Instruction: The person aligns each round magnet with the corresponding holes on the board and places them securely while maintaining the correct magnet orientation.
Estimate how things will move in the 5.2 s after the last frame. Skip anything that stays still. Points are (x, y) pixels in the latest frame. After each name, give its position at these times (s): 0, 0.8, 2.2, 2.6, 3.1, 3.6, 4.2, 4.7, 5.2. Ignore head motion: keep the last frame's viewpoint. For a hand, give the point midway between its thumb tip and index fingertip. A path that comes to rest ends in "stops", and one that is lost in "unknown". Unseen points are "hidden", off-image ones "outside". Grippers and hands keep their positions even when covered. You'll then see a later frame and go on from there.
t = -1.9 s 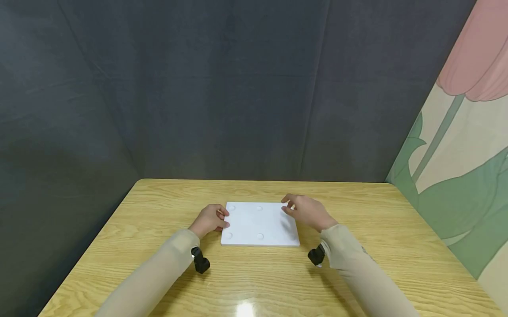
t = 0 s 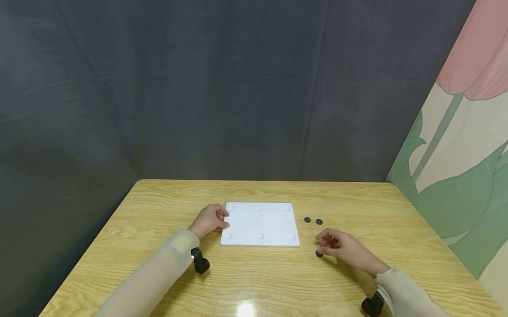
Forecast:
round black magnet: (319, 254) (319, 253) (319, 253) (318, 253) (319, 253) (312, 243) (298, 233) (293, 233) (291, 236)
right hand: (322, 245) (322, 251) (323, 253) (323, 253) (323, 253) (318, 244) (304, 235) (298, 235) (297, 237)

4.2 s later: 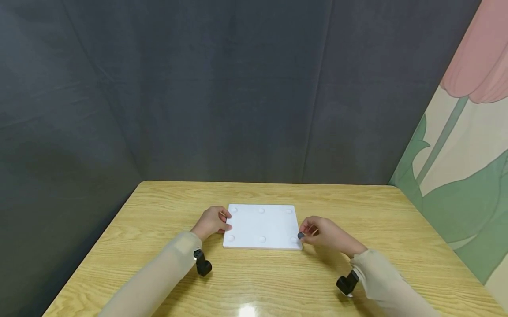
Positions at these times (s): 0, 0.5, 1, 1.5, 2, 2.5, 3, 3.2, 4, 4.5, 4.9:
right hand: (307, 237) (301, 237) (300, 240) (299, 240) (299, 240) (299, 239) (299, 240) (299, 239) (301, 237) (309, 224) (317, 215)

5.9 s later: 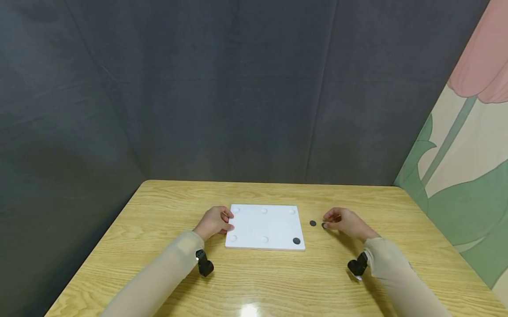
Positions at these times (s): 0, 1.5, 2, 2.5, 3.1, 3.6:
round black magnet: (325, 225) (325, 225) (324, 225) (324, 225) (324, 223) (318, 214)

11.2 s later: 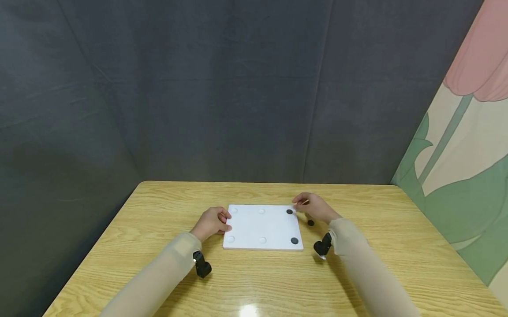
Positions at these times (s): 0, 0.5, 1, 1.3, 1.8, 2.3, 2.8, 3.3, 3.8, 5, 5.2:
right hand: (300, 205) (312, 210) (317, 219) (317, 222) stops

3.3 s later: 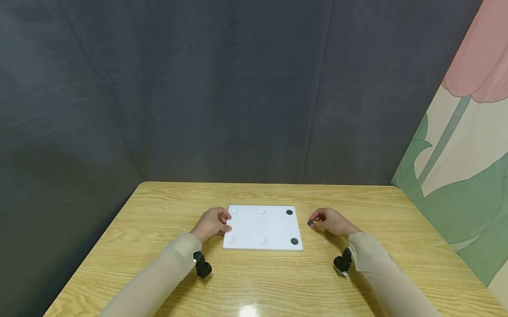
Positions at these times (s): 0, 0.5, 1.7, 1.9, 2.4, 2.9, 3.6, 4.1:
round black magnet: (310, 223) (310, 223) (310, 223) (310, 223) (305, 219) (289, 220) (269, 233) (263, 237)
right hand: (316, 225) (316, 225) (316, 225) (316, 225) (310, 221) (296, 222) (276, 234) (269, 239)

